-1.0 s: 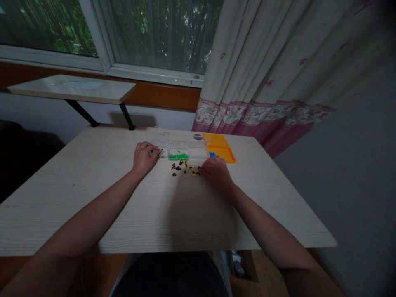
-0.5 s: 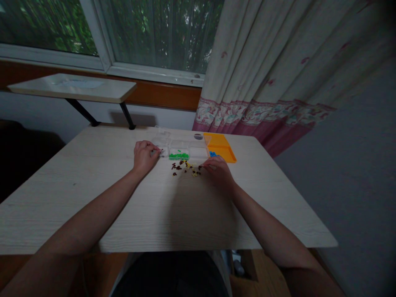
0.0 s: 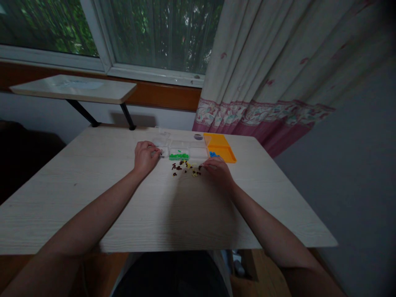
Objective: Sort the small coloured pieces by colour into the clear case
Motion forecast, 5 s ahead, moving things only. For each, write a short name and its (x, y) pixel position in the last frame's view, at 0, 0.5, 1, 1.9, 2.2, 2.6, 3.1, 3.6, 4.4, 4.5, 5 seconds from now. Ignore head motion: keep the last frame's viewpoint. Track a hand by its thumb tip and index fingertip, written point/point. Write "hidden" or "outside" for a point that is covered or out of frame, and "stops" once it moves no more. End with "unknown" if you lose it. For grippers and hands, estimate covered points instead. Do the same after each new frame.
small dark brown piece: hidden hidden hidden (187, 169) (186, 169) (184, 166) (168, 153) (160, 152) stops
left hand: (160, 150)/(159, 151) (180, 165)/(180, 164) (187, 174)/(186, 169) (187, 172)/(185, 169) (186, 171)/(186, 168) (183, 168)/(183, 165) (166, 152)/(165, 152) (159, 150)/(157, 149) stops
right hand: (203, 164)/(202, 167) (200, 164)/(199, 167) (192, 168)/(192, 170) (191, 169)/(190, 171) (191, 169)/(190, 171) (193, 167)/(192, 170) (200, 164)/(197, 166) (204, 162)/(202, 164) (204, 161)/(201, 164) (204, 162)/(201, 164) (202, 165)/(201, 166)

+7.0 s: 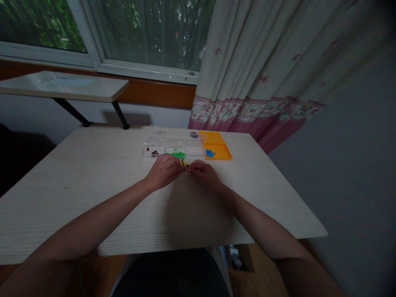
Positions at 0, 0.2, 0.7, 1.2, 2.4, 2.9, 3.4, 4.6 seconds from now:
small dark brown piece: hidden (183, 168) (182, 167) (177, 163) (152, 147) (152, 148) (152, 148) hidden
left hand: (181, 172)/(184, 167) (181, 171)/(183, 168) (181, 171)/(182, 168) (176, 165)/(177, 162) (151, 147)/(149, 147) (151, 148)/(149, 147) (151, 148)/(150, 147) (178, 167)/(179, 163)
right hand: (187, 170)/(187, 172) (187, 169)/(187, 172) (188, 168)/(188, 171) (198, 160)/(197, 162) (198, 165)/(197, 165) (198, 165)/(197, 166) (198, 164)/(197, 166) (189, 166)/(188, 167)

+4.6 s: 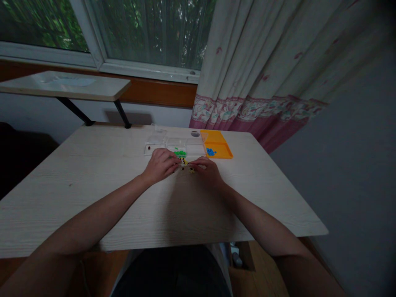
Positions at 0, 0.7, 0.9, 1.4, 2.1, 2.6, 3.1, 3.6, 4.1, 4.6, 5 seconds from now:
small dark brown piece: hidden hidden (184, 166) (184, 166) (181, 162) (167, 151) (154, 144) (153, 145) (154, 149) hidden hidden
left hand: (179, 166)/(180, 161) (182, 169)/(184, 165) (182, 169)/(183, 166) (182, 168)/(183, 165) (178, 164)/(180, 160) (166, 152)/(166, 151) (153, 143)/(151, 143) (153, 143)/(151, 144) (153, 144)/(153, 143) (176, 159)/(177, 155) (183, 169)/(185, 162)
right hand: (190, 164)/(189, 165) (187, 168)/(186, 171) (187, 167)/(186, 171) (188, 167)/(185, 170) (192, 161)/(188, 162) (196, 163)/(194, 163) (197, 170)/(195, 170) (198, 167)/(197, 168) (197, 165)/(197, 166) (192, 165)/(190, 166) (189, 166)/(188, 169)

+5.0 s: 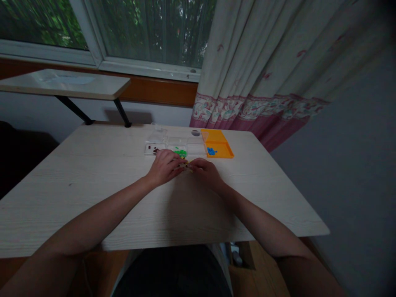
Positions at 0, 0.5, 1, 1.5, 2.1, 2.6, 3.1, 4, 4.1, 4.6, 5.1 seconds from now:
small dark brown piece: hidden (185, 167) (184, 165) (172, 152) (157, 146) (156, 147) hidden hidden hidden hidden hidden
small dark brown piece: hidden hidden hidden hidden hidden hidden hidden hidden (186, 167) (185, 166) (177, 159)
left hand: (184, 169)/(185, 161) (184, 169)/(185, 164) (183, 168)/(184, 164) (170, 154)/(171, 151) (155, 145)/(155, 145) (154, 144)/(155, 142) (160, 148)/(162, 144) (185, 170)/(186, 163) (185, 169)/(186, 164) (183, 168)/(184, 164) (176, 160)/(177, 157)
right hand: (190, 166)/(188, 169) (188, 167)/(186, 169) (190, 166)/(186, 168) (196, 162)/(193, 162) (200, 169)/(200, 170) (199, 166)/(199, 168) (196, 163)/(196, 165) (189, 167)/(188, 169) (188, 167)/(188, 170) (189, 166)/(188, 171) (197, 158)/(195, 161)

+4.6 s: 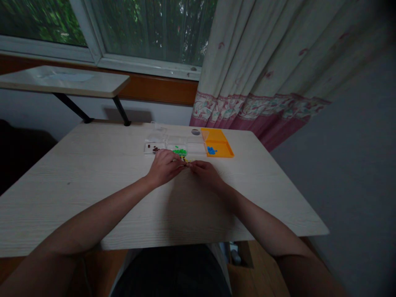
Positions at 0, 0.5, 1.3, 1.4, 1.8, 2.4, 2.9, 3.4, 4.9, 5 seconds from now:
small dark brown piece: (184, 165) (177, 158) (156, 143) (156, 143) (155, 144) (155, 148) hidden hidden hidden hidden
small dark brown piece: (184, 168) (184, 168) (184, 168) (184, 168) (184, 168) (184, 168) (184, 168) (184, 166) (167, 148) (163, 146)
left hand: (183, 167)/(184, 164) (176, 159)/(177, 156) (154, 142)/(155, 141) (154, 142)/(154, 141) (154, 142)/(154, 142) (152, 141)/(155, 139) (175, 159)/(179, 154) (181, 168)/(185, 164) (164, 150)/(166, 148) (160, 148)/(161, 146)
right hand: (189, 165)/(188, 170) (197, 158)/(195, 160) (194, 167)/(194, 167) (193, 168)/(193, 167) (193, 168)/(192, 168) (193, 166)/(193, 167) (190, 165)/(190, 166) (189, 166)/(188, 167) (189, 170)/(189, 169) (189, 169)/(190, 168)

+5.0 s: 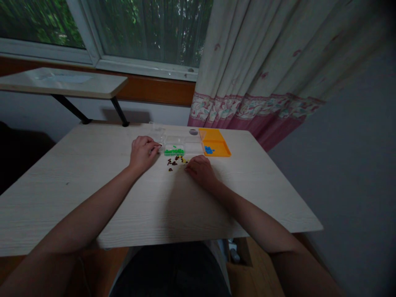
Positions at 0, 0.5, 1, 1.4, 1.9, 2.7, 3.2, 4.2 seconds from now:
small dark brown piece: hidden hidden hidden hidden hidden (180, 166) (170, 157) (151, 144)
left hand: (158, 148)/(159, 146) (154, 146)/(154, 146) (153, 145)/(152, 146) (153, 145)/(153, 146) (176, 161)/(178, 157) (181, 169)/(181, 166) (170, 157)/(169, 158) (150, 143)/(150, 146)
right hand: (187, 169)/(187, 168) (194, 162)/(193, 163) (191, 162)/(192, 165) (190, 162)/(191, 166) (187, 162)/(188, 165) (184, 165)/(184, 169) (192, 163)/(189, 159) (190, 166)/(189, 166)

